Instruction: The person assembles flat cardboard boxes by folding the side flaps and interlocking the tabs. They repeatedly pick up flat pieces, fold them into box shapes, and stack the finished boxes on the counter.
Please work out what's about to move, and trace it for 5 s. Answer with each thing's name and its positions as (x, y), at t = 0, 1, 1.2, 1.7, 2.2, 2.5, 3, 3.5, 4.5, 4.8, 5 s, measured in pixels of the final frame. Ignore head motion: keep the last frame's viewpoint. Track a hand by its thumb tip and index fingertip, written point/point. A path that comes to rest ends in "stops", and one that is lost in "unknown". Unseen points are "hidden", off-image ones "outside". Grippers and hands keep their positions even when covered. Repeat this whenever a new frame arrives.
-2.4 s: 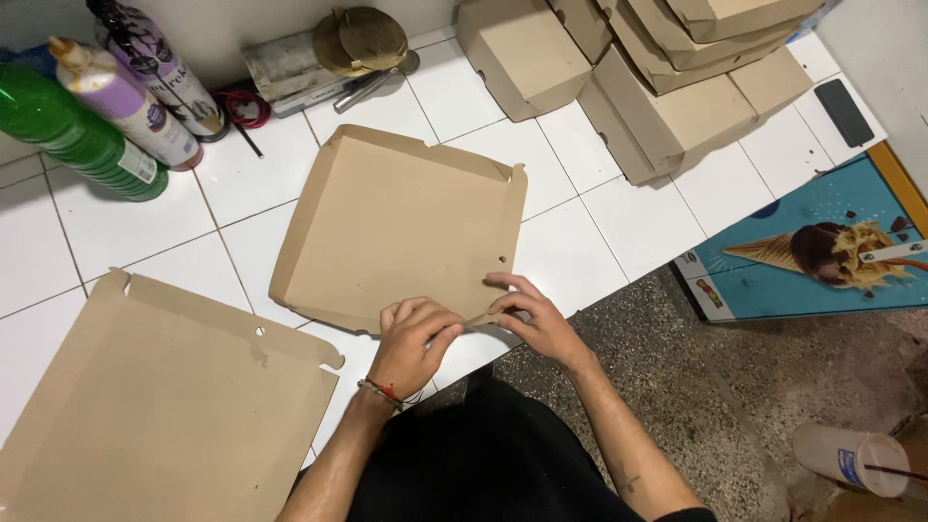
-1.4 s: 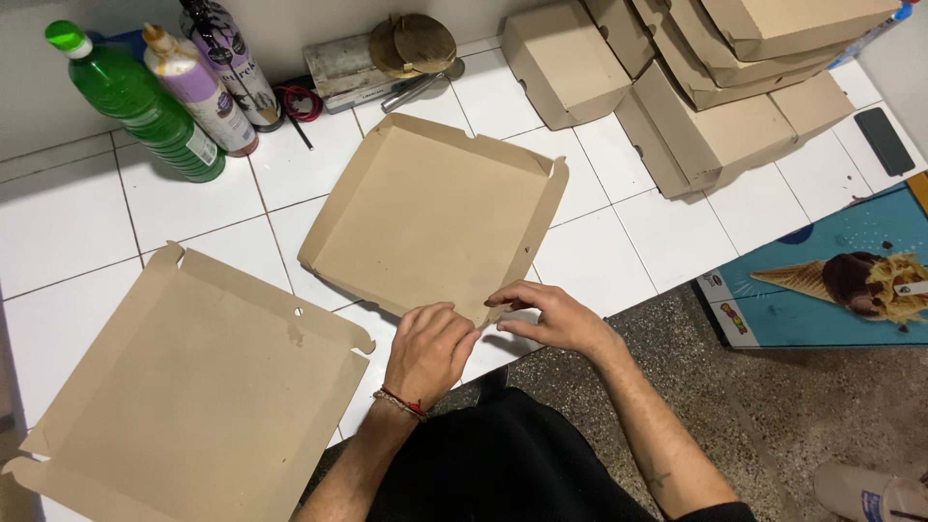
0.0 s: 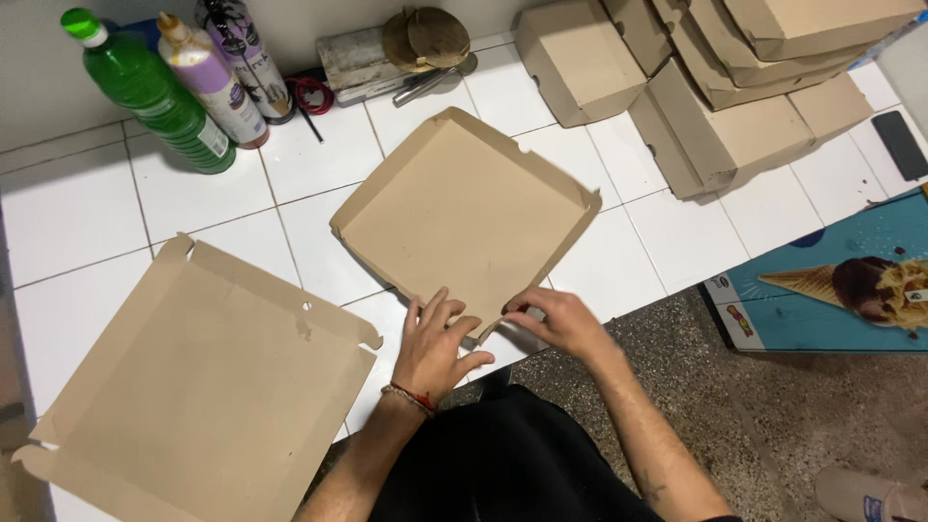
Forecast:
brown cardboard box base with notched rim: (464, 220) (444, 220) (449, 223) (467, 217) (489, 212) (484, 217) (482, 224) (482, 232) (518, 244) stops
brown cardboard box lid with grease stain: (200, 394) (200, 394) (200, 394) (200, 394) (200, 394) (200, 394) (200, 394) (196, 397) (218, 356) (200, 357) (189, 362)
left hand: (488, 356)/(475, 330) (463, 342)/(471, 322) (489, 352)/(493, 325) (478, 343)/(469, 344) (463, 331)/(448, 334) (468, 339)/(448, 340) (471, 361)/(451, 323) (364, 434)/(318, 370) (300, 426)/(318, 414) (292, 416)/(312, 407) (290, 414)/(307, 405)
right hand: (508, 322)/(507, 314) (550, 292)/(539, 278) (538, 304)/(539, 299) (507, 329)/(506, 317) (496, 312)/(493, 304) (487, 318)/(485, 311) (492, 329)/(492, 321) (489, 337)/(483, 327) (459, 351)/(435, 333) (389, 355)/(380, 347) (372, 347)/(368, 346)

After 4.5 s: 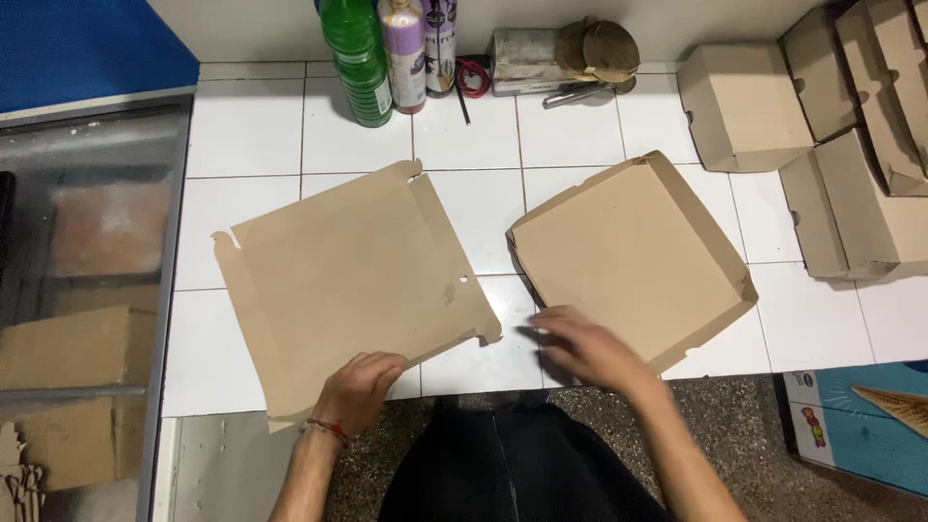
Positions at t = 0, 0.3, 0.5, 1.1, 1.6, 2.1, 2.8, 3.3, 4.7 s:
brown cardboard box lid with grease stain: (355, 283) (343, 279) (334, 280) (314, 278) (320, 279) (292, 302) (283, 298) (255, 288) (219, 286)
left hand: (393, 369)/(408, 365) (390, 358)/(407, 357) (389, 356)/(403, 353) (391, 347)/(402, 348) (412, 348)/(422, 345) (356, 394)/(361, 376) (328, 410)/(328, 394) (323, 393)/(324, 387) (334, 349)/(331, 354)
right hand: (556, 351)/(536, 327) (488, 332)/(480, 323) (478, 320)/(473, 318) (468, 319)/(464, 316) (469, 332)/(466, 310) (457, 316)/(455, 284) (368, 389)/(376, 377) (350, 383)/(359, 369) (357, 359)/(367, 352)

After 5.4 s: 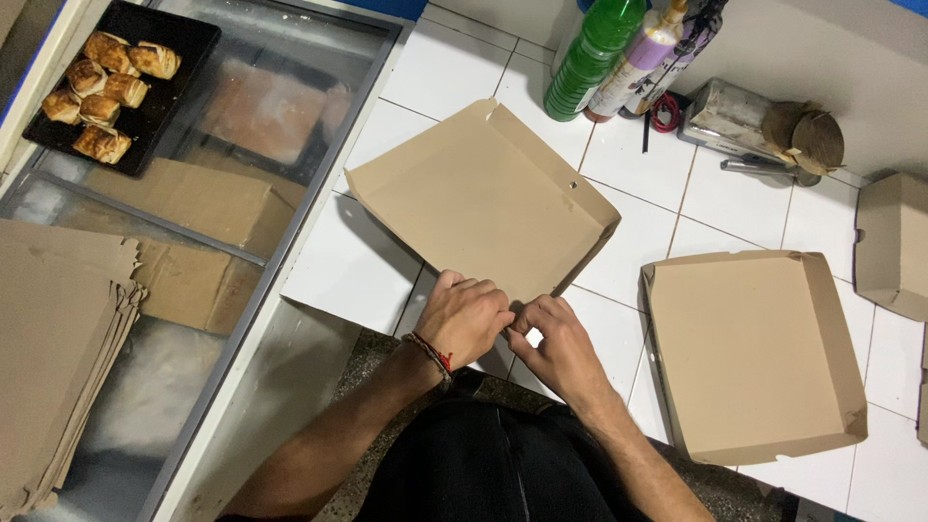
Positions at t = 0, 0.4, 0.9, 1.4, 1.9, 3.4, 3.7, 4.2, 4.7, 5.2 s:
brown cardboard box lid with grease stain: (484, 203) (481, 221) (500, 220) (527, 235) (528, 224) (478, 230) (505, 237) (530, 234) (538, 233) (545, 229)
left hand: (509, 315)/(499, 318) (496, 356)/(502, 344) (371, 291)/(391, 267) (430, 297)/(444, 276) (474, 313)/(464, 311) (524, 353)/(510, 350) (427, 306)/(442, 297) (418, 287)/(433, 280) (480, 322)/(475, 318) (521, 325)/(512, 326)
right hand: (505, 336)/(523, 339) (529, 350)/(540, 348) (532, 364)/(553, 330) (473, 366)/(477, 329) (500, 341)/(504, 340) (524, 361)/(530, 348) (546, 363)/(558, 342) (481, 354)/(484, 326) (498, 345)/(500, 344) (546, 343)/(552, 348)

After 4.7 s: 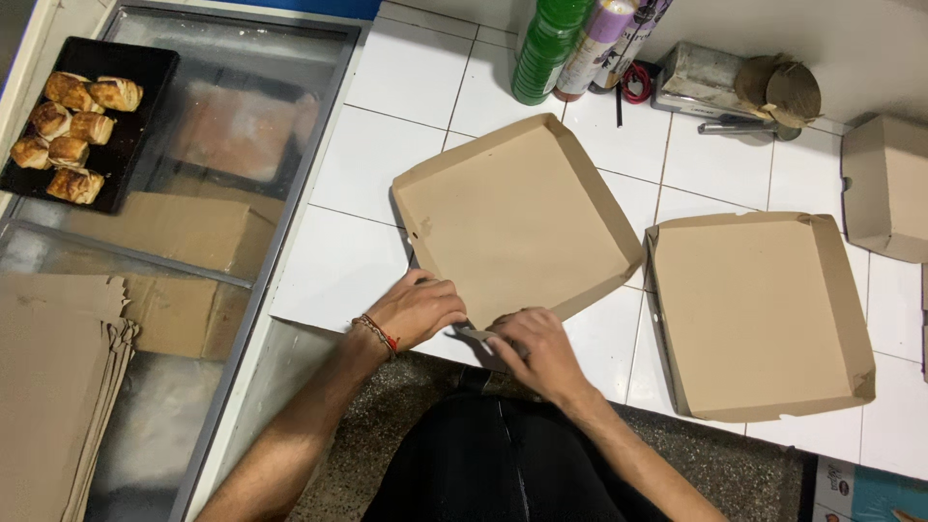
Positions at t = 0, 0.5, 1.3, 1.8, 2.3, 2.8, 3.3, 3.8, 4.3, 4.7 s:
brown cardboard box lid with grease stain: (515, 222) (521, 218) (519, 208) (516, 207) (523, 228) (504, 248) (519, 257) (529, 247) (531, 258) (522, 247)
left hand: (467, 319)/(463, 315) (507, 318)/(499, 319) (515, 311)/(503, 309) (521, 321)/(509, 320) (420, 278)/(423, 272) (402, 269)/(384, 249) (433, 243)/(423, 246) (426, 253)/(430, 243) (419, 257)/(423, 247) (469, 272)/(456, 250)
right hand: (487, 340)/(490, 338) (534, 333)/(540, 337) (538, 328)/(545, 331) (528, 333)/(541, 336) (499, 345)/(495, 319) (558, 314)/(569, 298) (606, 301)/(601, 286) (632, 286)/(620, 279) (633, 282)/(625, 280) (711, 336)/(697, 333)

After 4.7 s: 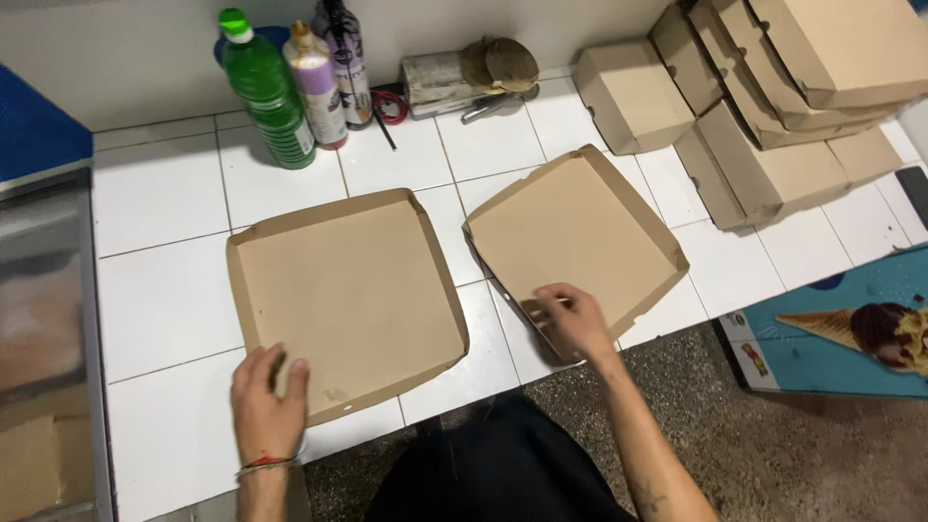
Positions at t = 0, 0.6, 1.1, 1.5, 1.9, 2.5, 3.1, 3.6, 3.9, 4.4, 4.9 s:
brown cardboard box base with notched rim: (576, 252) (576, 251) (575, 250) (583, 251) (580, 250) (566, 248) (554, 258) (560, 259) (564, 258) (565, 255) (581, 232)
brown cardboard box lid with grease stain: (348, 306) (360, 299) (390, 293) (394, 292) (376, 298) (367, 294) (350, 301) (344, 306) (343, 306) (338, 307) (338, 291)
left hand: (302, 362)/(284, 346) (493, 332)/(468, 308) (507, 325)/(489, 301) (514, 322)/(483, 299) (487, 347)/(481, 341) (465, 364)/(465, 366) (442, 367)/(443, 367) (456, 364)/(452, 360) (412, 355)/(402, 352) (300, 376)/(246, 370) (245, 373)/(235, 371)
right hand: (538, 296)/(531, 297) (679, 263)/(698, 258) (683, 247)/(674, 248) (683, 249)/(677, 250) (671, 258)/(671, 260) (662, 270)/(653, 262) (651, 290)/(645, 257) (641, 288)/(635, 272) (642, 290)/(633, 277) (641, 290)/(638, 277) (595, 275)/(601, 263)

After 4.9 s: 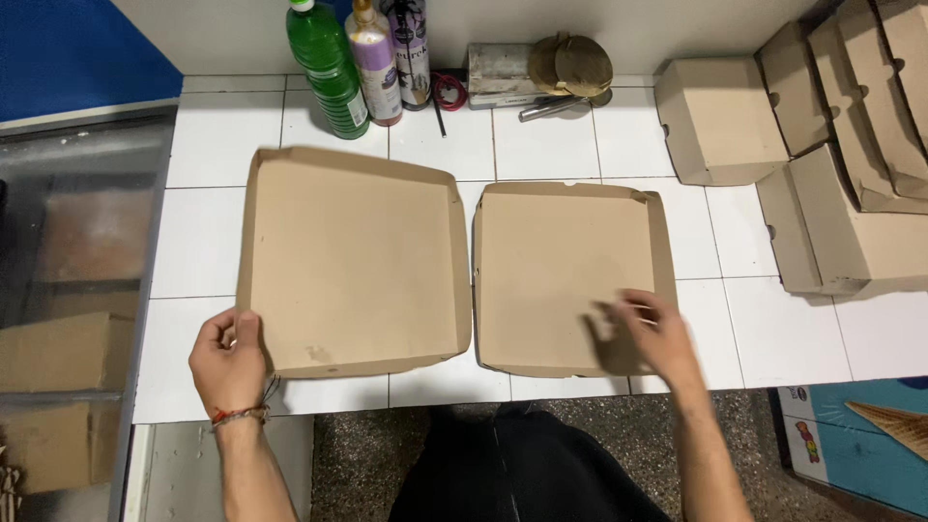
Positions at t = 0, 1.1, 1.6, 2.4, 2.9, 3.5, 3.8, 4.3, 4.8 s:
brown cardboard box lid with grease stain: (352, 262) (528, 262) (596, 296) (593, 285) (586, 271) (588, 248) (589, 241) (589, 235) (597, 233)
left hand: (250, 318)/(243, 314) (401, 328)/(401, 317) (519, 337)/(510, 305) (512, 329)/(489, 314) (507, 360)/(482, 308) (495, 327)/(482, 306) (489, 317)/(485, 301) (487, 305)/(480, 290) (492, 297)/(484, 287)
right hand: (614, 308)/(627, 296) (672, 323)/(642, 306) (709, 335)/(693, 339) (697, 312)/(688, 307) (645, 389)/(680, 314) (660, 356)/(690, 310) (663, 352)/(686, 310) (661, 356)/(680, 322) (663, 353)/(669, 342)

